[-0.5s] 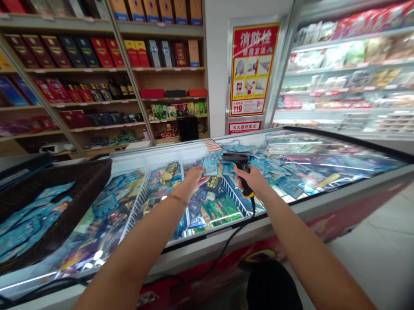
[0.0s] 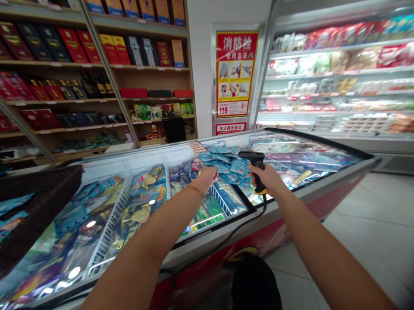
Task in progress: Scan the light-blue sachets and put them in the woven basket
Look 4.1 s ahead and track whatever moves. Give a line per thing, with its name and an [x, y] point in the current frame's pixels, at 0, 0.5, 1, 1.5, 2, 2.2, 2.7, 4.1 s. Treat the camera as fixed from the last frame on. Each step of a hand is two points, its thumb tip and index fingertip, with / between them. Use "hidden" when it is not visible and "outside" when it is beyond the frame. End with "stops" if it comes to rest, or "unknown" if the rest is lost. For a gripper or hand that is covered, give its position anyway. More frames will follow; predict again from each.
black handheld barcode scanner: [255, 161] [236, 163] [184, 168] [186, 173] [185, 173] [186, 174] [184, 174] [196, 171]
light-blue sachet: hidden hidden hidden hidden hidden [95, 181] [149, 167] [164, 172]
left hand: [219, 168]/[213, 167] [203, 167]/[200, 166] [103, 184]/[95, 183] [93, 192]/[90, 190] unknown
right hand: [246, 166]/[252, 168] [228, 170]/[233, 170] [177, 175]/[183, 175] [179, 179]/[185, 179] [179, 180]/[185, 180] [180, 181]/[185, 181] [178, 182]/[184, 181] [188, 179]/[195, 178]

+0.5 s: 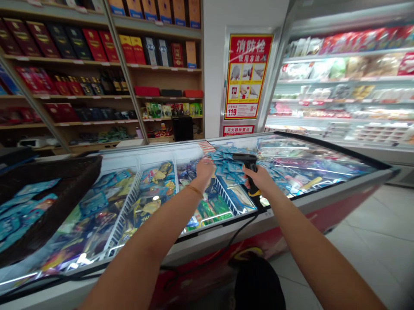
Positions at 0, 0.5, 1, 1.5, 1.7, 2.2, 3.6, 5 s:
black handheld barcode scanner: [248, 163] [197, 164] [198, 169] [198, 169] [198, 170] [196, 170] [208, 167] [217, 162]
light-blue sachet: hidden hidden hidden hidden [113, 171] [162, 161] [177, 167] hidden
left hand: [213, 165]/[211, 164] [120, 175]/[113, 173] [110, 181]/[107, 180] unknown
right hand: [240, 168]/[245, 170] [190, 170]/[195, 171] [192, 174]/[197, 175] [192, 176]/[197, 176] [192, 176]/[197, 177] [191, 177]/[196, 177] [201, 174]/[207, 175] [210, 168]/[216, 169]

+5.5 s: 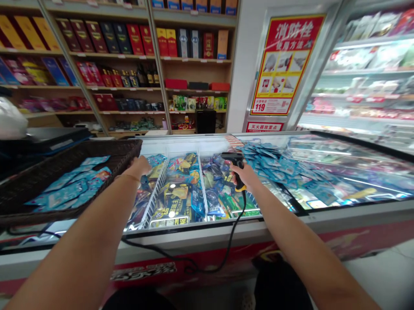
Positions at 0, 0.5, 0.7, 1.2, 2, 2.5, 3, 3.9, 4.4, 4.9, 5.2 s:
black handheld barcode scanner: [235, 161] [237, 161] [236, 161] [227, 165] [265, 156] [314, 162] [294, 161] [233, 160] [233, 163] [230, 163] [227, 163]
light-blue sachet: hidden hidden [202, 154] [199, 155] [226, 154] hidden hidden hidden hidden hidden hidden
light-blue sachet: hidden [154, 159] [154, 159] [154, 159] [154, 159] [154, 159] [154, 159] [170, 161] [174, 161] [188, 158] [197, 155]
right hand: [228, 166]/[232, 167] [229, 167]/[234, 168] [228, 168]/[233, 168] [222, 175]/[227, 175] [255, 162]/[260, 164] [300, 165]/[304, 169] [282, 166]/[287, 169] [226, 166]/[231, 168] [226, 169]/[231, 170] [223, 170]/[230, 172] [221, 173]/[227, 173]

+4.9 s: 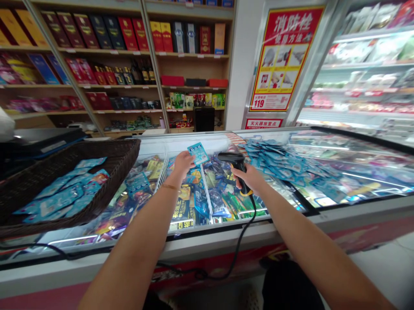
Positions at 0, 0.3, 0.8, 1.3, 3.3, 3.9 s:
black handheld barcode scanner: [235, 161] [232, 162] [231, 162] [268, 151] [232, 156] [226, 157]
light-blue sachet: [190, 157] [199, 154] [199, 154] [215, 148] hidden hidden
light-blue sachet: [137, 183] [137, 183] [137, 183] [137, 183] [182, 171] [192, 147]
right hand: [229, 169]/[235, 171] [226, 172]/[232, 172] [227, 173]/[231, 173] [258, 157]/[264, 159] [225, 162]/[231, 163] [220, 166]/[226, 167]

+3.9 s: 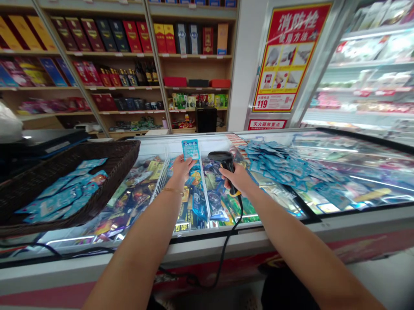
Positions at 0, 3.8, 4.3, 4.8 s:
black handheld barcode scanner: [224, 160] [222, 160] [220, 162] [217, 164]
bunch of light-blue sachets: [65, 194] [66, 194] [74, 184] [71, 184]
left hand: [193, 158]/[187, 157] [71, 190]/[79, 174] [74, 197]/[91, 179] [77, 197]/[67, 176]
right hand: [218, 170]/[224, 170] [214, 168]/[221, 168] [212, 171]/[220, 171] [210, 174]/[218, 176]

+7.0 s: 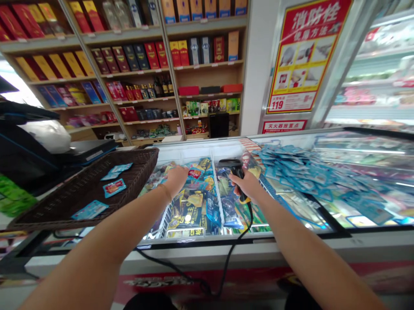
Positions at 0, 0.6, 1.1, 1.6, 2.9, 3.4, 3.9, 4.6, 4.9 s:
black handheld barcode scanner: [234, 168] [236, 166] [241, 163] [239, 163] [241, 164] [347, 146] [330, 151] [249, 166] [251, 168]
bunch of light-blue sachets: [169, 177] [159, 183] [159, 183] [159, 183] [159, 183] [159, 183] [159, 183] hidden hidden
light-blue sachet with red face: [195, 173] [198, 175] [210, 179] [210, 159] [212, 158] [272, 140] hidden hidden hidden
left hand: [181, 172]/[183, 169] [195, 183]/[199, 171] [210, 178]/[207, 175] [213, 163]/[207, 160] [214, 163]/[212, 161] [270, 141]/[264, 137] [254, 149]/[251, 145] unknown
right hand: [228, 175]/[234, 176] [230, 173]/[235, 174] [233, 169]/[238, 170] [231, 170]/[237, 171] [236, 171]/[241, 171] [328, 152]/[334, 155] [313, 157]/[319, 159] [241, 173]/[247, 174] [245, 176]/[249, 176]

